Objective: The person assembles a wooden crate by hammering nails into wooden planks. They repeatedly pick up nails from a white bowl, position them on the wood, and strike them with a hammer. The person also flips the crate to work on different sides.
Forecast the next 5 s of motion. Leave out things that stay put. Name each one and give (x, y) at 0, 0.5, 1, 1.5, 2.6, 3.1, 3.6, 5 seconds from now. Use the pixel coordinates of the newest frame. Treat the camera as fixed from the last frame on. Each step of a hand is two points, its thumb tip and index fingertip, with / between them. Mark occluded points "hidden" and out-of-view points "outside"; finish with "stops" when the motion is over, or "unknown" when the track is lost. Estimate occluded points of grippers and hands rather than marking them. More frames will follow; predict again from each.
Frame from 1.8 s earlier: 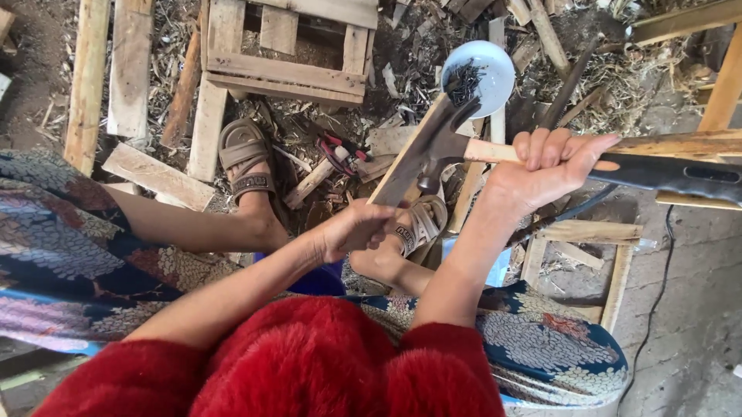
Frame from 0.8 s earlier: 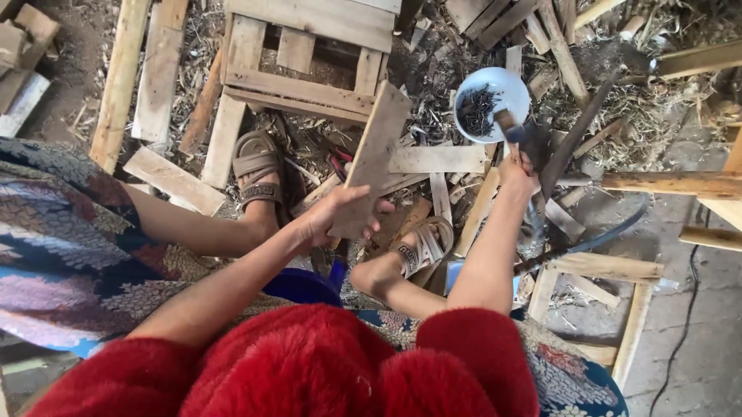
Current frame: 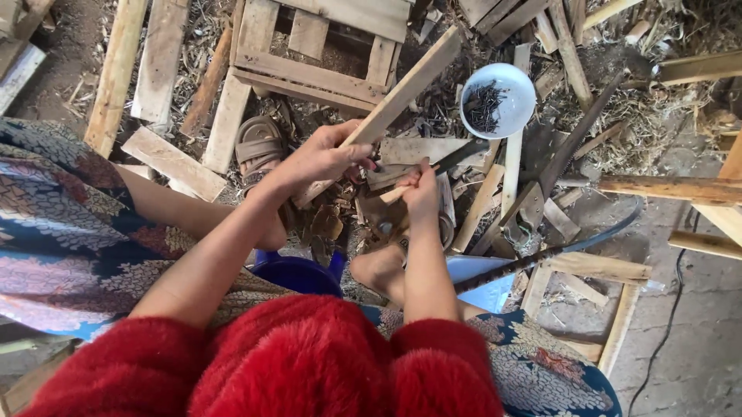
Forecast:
claw hammer with black grip: (420, 181) (415, 203) (394, 187) stops
short flat wooden plank: (388, 110) (351, 136) (322, 99) (316, 62) (321, 37) (320, 35) (321, 39) (325, 46)
left hand: (372, 154)/(382, 132) (327, 142)/(323, 138) (288, 88)/(298, 84) (243, 34)/(234, 20) (247, 8)/outside (246, 7)/outside outside/(250, 0) outside
right hand: (425, 160)/(422, 174) (421, 185)/(412, 195) (399, 100)/(411, 80) (386, 75)/(406, 67) (390, 55)/(410, 39) (398, 64)/(411, 53) (393, 67)/(407, 52) (433, 138)/(450, 142)

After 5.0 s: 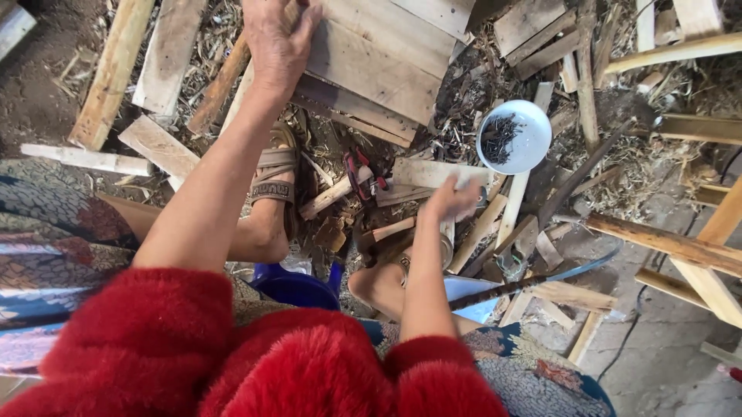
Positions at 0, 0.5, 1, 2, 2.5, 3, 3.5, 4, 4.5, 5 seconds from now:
claw hammer with black grip: (412, 224) (433, 227) (392, 250) (372, 211) (339, 172) (413, 173) (458, 163) (440, 141) (412, 141) (412, 136)
short flat wooden plank: (365, 70) (366, 68) (367, 67) (364, 69) (350, 75) (361, 63) (360, 63) (365, 57) (358, 63) (355, 62)
right hand: (453, 170)/(467, 174) (448, 202)/(462, 204) (396, 239)/(412, 236) (411, 174)/(393, 170) (382, 140)/(360, 147) (443, 167)/(419, 164) (458, 181)/(437, 177) (437, 163)/(416, 158) (413, 160)/(395, 157) (420, 161)/(398, 160)

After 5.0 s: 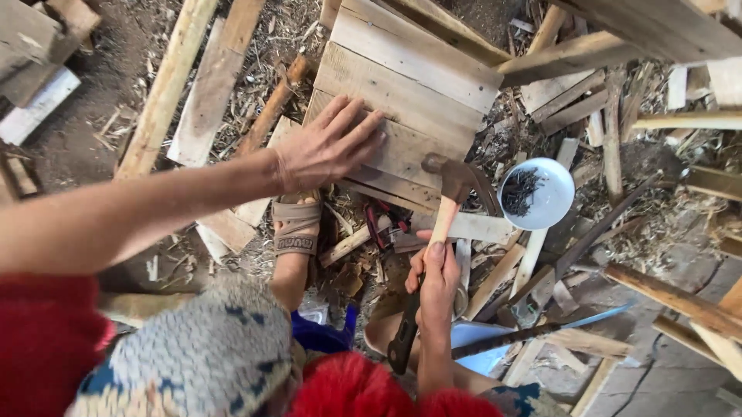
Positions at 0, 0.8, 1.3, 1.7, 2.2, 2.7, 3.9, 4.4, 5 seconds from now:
claw hammer with black grip: (436, 246) (429, 238) (419, 214) (415, 207) (411, 212) (423, 224) (437, 239) (444, 237) (434, 229)
left hand: (357, 162)/(377, 138) (369, 171)/(389, 140) (356, 158)/(371, 145) (350, 160)/(375, 151) (347, 158)/(373, 150) (354, 160)/(374, 148) (386, 175)/(389, 105) (383, 170)/(383, 108) (373, 166)/(373, 130)
right hand: (440, 244)/(417, 237) (432, 238)/(413, 230) (423, 213)/(405, 206) (414, 212)/(398, 206) (410, 216)/(394, 211) (422, 219)/(406, 218) (435, 232)/(424, 235) (443, 235)/(430, 231) (435, 225)/(421, 227)

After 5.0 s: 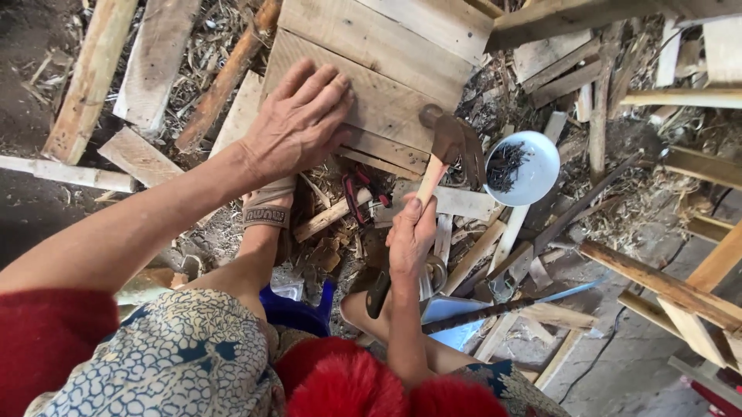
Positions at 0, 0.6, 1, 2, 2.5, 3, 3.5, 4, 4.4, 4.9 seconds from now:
claw hammer with black grip: (417, 206) (400, 200) (388, 192) (440, 203) (391, 219) (364, 232) stops
left hand: (354, 134)/(354, 92) (345, 128)/(347, 105) (339, 129)/(350, 102) (344, 137)/(358, 93) (355, 117)/(348, 41) (291, 86)/(265, 30) (306, 92)/(271, 31) (300, 90)/(269, 35) (293, 92)/(271, 35) (294, 94)/(276, 28)
right hand: (418, 202)/(403, 204) (390, 200)/(381, 198) (385, 196)/(385, 197) (428, 196)/(416, 194) (397, 201)/(415, 197) (423, 143)/(456, 122) (422, 139)/(456, 125) (427, 139)/(459, 123) (429, 142)/(456, 123) (430, 138)/(460, 114)

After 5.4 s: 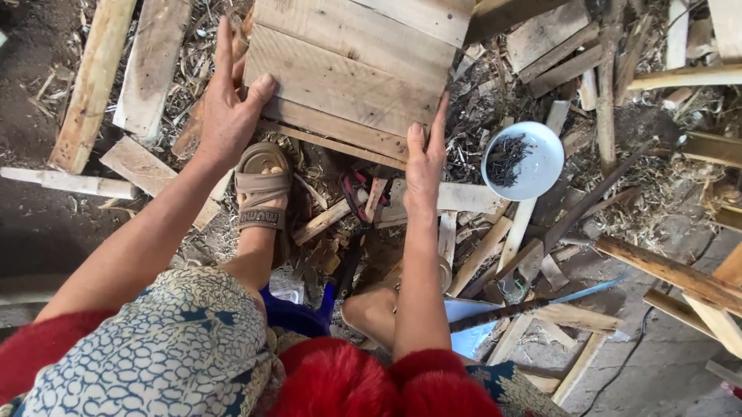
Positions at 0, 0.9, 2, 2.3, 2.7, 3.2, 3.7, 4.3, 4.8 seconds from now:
short flat wooden plank: (343, 85) (347, 84) (347, 86) (347, 82) (346, 106) (330, 196) hidden hidden hidden
wooden crate-like stool with legs: (351, 61) (355, 60) (355, 70) (360, 61) (358, 76) (345, 160) (357, 198) (350, 190) (308, 139)
left hand: (269, 77)/(229, 20) (309, 86)/(257, 33) (333, 149)/(347, 70) (312, 79)/(306, 17) (298, 81)/(287, 59) (246, 225)/(220, 100) (239, 154)/(222, 132) (244, 123)/(225, 150) (206, 103)/(212, 91)
right hand: (416, 120)/(451, 95) (419, 123)/(435, 113) (415, 120)/(410, 112) (414, 118)/(409, 106) (408, 133)/(411, 121) (411, 215)/(429, 173) (429, 172)/(436, 155) (458, 183)/(471, 175) (407, 153)/(416, 137)

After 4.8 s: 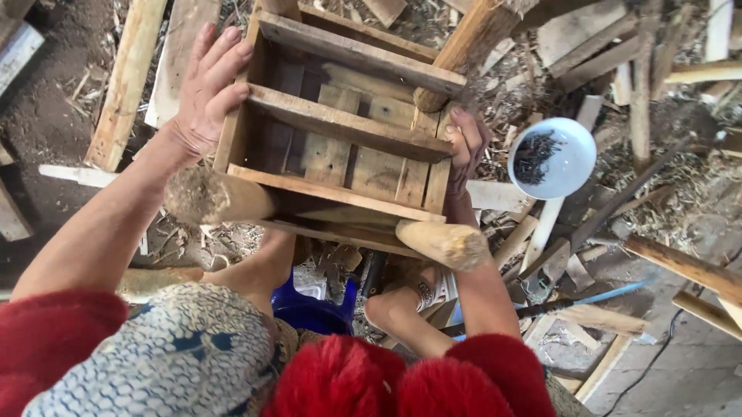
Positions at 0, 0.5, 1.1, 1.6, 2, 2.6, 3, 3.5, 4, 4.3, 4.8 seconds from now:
wooden crate-like stool with legs: (343, 133) (328, 108) (322, 100) (325, 98) (319, 102) (314, 102) (315, 100) (314, 104) (389, 85) (376, 62) (379, 57)
left hand: (241, 98)/(248, 85) (241, 69)/(227, 36) (244, 75)/(235, 41) (242, 55)/(260, 57) (349, 114)/(362, 92) (335, 111)/(361, 101) (339, 111)/(361, 103) (320, 101)/(346, 97) (367, 82)/(385, 66) (394, 64)/(407, 21) (398, 57)/(423, 26)
right hand: (441, 147)/(451, 131) (408, 113)/(417, 107) (395, 100)/(392, 91) (433, 105)/(428, 92) (399, 119)/(391, 111) (401, 120)/(394, 110) (392, 125)/(386, 123) (392, 128)/(392, 111) (437, 96)/(456, 63) (435, 58)/(448, 27) (441, 53)/(453, 22)

